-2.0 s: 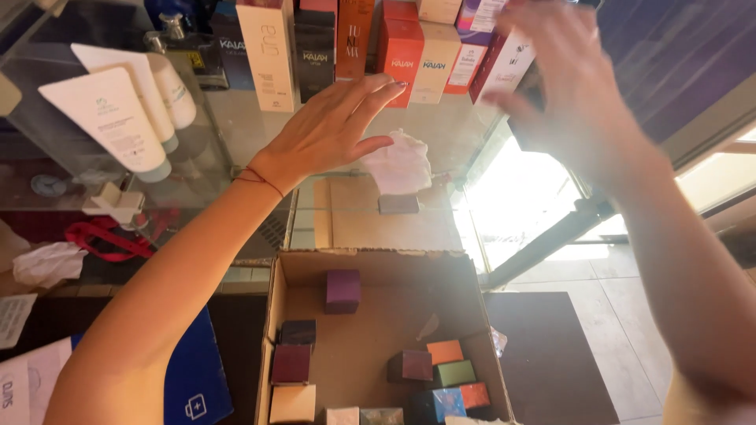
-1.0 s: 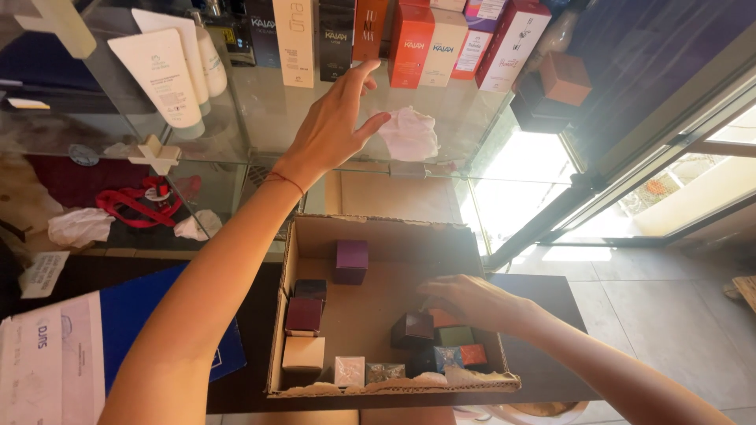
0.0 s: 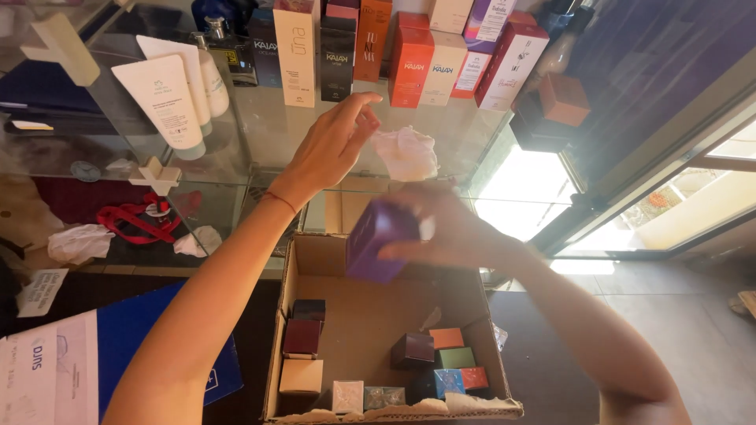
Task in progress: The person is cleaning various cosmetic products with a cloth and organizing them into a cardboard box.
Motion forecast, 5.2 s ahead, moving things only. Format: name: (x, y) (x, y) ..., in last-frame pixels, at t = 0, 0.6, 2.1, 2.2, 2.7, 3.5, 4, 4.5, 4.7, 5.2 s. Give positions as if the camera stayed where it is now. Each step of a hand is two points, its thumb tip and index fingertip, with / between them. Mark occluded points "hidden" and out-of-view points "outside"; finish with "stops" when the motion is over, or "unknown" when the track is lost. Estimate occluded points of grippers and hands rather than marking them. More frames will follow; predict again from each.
purple product box: (380, 241) (364, 105) (392, 101) (392, 101) (389, 105) (389, 107) (391, 108) (392, 105) (393, 104) (390, 88)
left hand: (377, 122)/(378, 102) (387, 130)/(348, 59) (394, 125)/(404, 76) (393, 123)/(406, 76) (390, 123)/(406, 75) (389, 127)/(403, 78) (389, 127)/(406, 79) (389, 123)/(404, 78) (387, 123)/(402, 78) (391, 115)/(393, 75)
right hand: (382, 259)/(377, 205) (373, 159)/(379, 103) (387, 117)/(398, 76) (388, 119)/(396, 76) (397, 117)/(400, 70) (406, 108)/(400, 69) (398, 115)/(404, 67) (401, 110)/(399, 69) (404, 110)/(398, 72) (446, 67)/(433, 39)

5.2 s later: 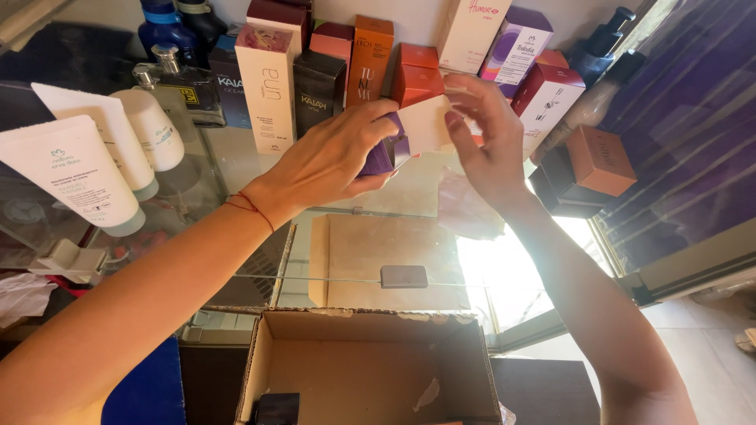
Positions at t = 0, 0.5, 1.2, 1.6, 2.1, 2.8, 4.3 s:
purple product box: (387, 144) (385, 144) (384, 159) (386, 164) (378, 128) (366, 126) (344, 132)
white bottle with purple label: hidden hidden hidden hidden (462, 121) (414, 184) (421, 147)
white cleaning cloth: (465, 205) (465, 205) (465, 205) (465, 205) (465, 205) (465, 205) (449, 109)
left hand: (388, 171)/(392, 127) (392, 167)/(403, 136) (388, 176)/(423, 125) (387, 192)/(419, 133) (391, 153)/(380, 84) (381, 139)/(367, 93) (420, 105)/(440, 114)
right hand: (459, 119)/(444, 87) (422, 151)/(426, 160) (393, 172)/(400, 130) (401, 172)/(401, 158) (485, 121)/(487, 94) (419, 183)/(421, 156) (448, 148)/(429, 123)

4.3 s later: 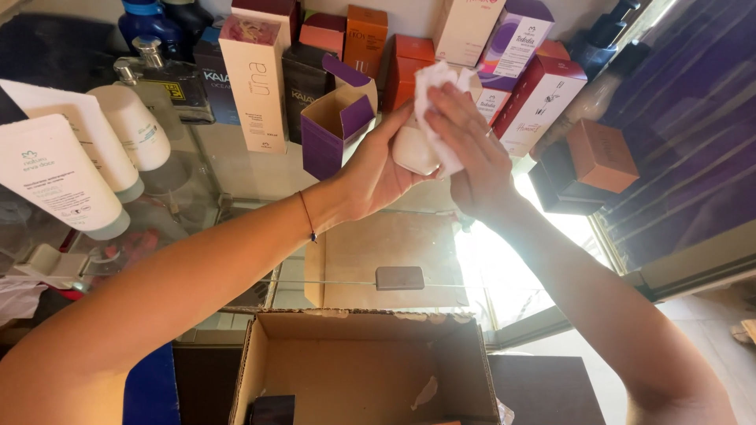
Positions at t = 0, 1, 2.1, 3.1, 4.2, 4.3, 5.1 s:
purple product box: (337, 130) (337, 130) (337, 130) (337, 130) (337, 130) (337, 130) (329, 159)
white bottle with purple label: (416, 144) (420, 124) (451, 118) (448, 133) (438, 118) (433, 117) (342, 60)
white cleaning cloth: (442, 109) (448, 105) (443, 148) (494, 116) (511, 132) (499, 140) (409, 204)
left hand: (414, 100)/(436, 110) (417, 90)/(443, 97) (460, 150)/(452, 93) (463, 163)/(454, 105) (468, 148)/(434, 89) (466, 142)/(428, 88) (358, 53)/(341, 7)
right hand: (443, 146)/(424, 120) (461, 134)/(443, 106) (466, 135)/(462, 143) (520, 131)/(501, 92) (522, 128)/(497, 109) (432, 181)/(424, 150) (349, 176)/(361, 120)

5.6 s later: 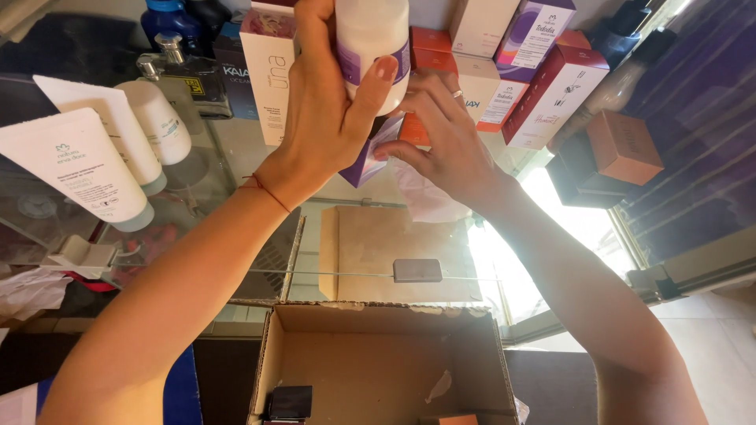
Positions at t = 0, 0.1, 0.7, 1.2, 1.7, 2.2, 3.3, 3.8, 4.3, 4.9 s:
purple product box: (370, 156) (370, 158) (372, 159) (391, 153) (394, 149) (402, 130) (392, 145) (391, 146) (418, 171) (394, 136)
white bottle with purple label: (373, 54) (378, 57) (383, 56) (405, 78) (387, 117) hidden hidden hidden hidden hidden
white cleaning cloth: (430, 196) (430, 196) (430, 196) (430, 196) (430, 196) (430, 196) (430, 196) (441, 190) (435, 162) (425, 116)
left hand: (388, 58)/(354, 7) (394, 69)/(354, 5) (402, 67)/(365, 13) (422, 105)/(411, 43) (400, 132)/(403, 115) (383, 64)/(381, 76) (389, 62)/(371, 91) (423, 121)/(411, 78) (421, 220)/(418, 141) (425, 179)/(400, 119)
right hand: (372, 152)/(394, 114) (373, 149)/(395, 116) (380, 145)/(409, 122) (395, 130)/(431, 121) (404, 129)/(426, 124) (423, 104)/(419, 101) (397, 126)/(398, 126) (418, 174)/(417, 155) (473, 187)/(451, 164) (424, 140)/(391, 122)

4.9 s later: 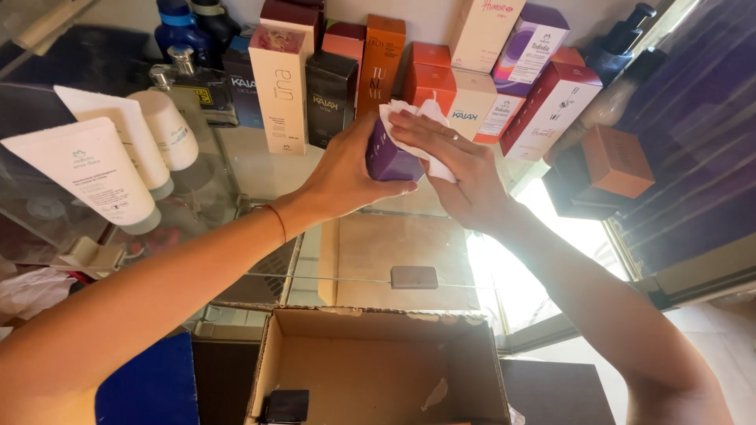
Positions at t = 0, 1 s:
purple product box: (391, 151) (394, 118)
white cleaning cloth: (421, 132) (388, 178)
left hand: (423, 190)/(400, 132) (383, 111)/(396, 103)
right hand: (422, 153)/(391, 135) (380, 201)/(355, 197)

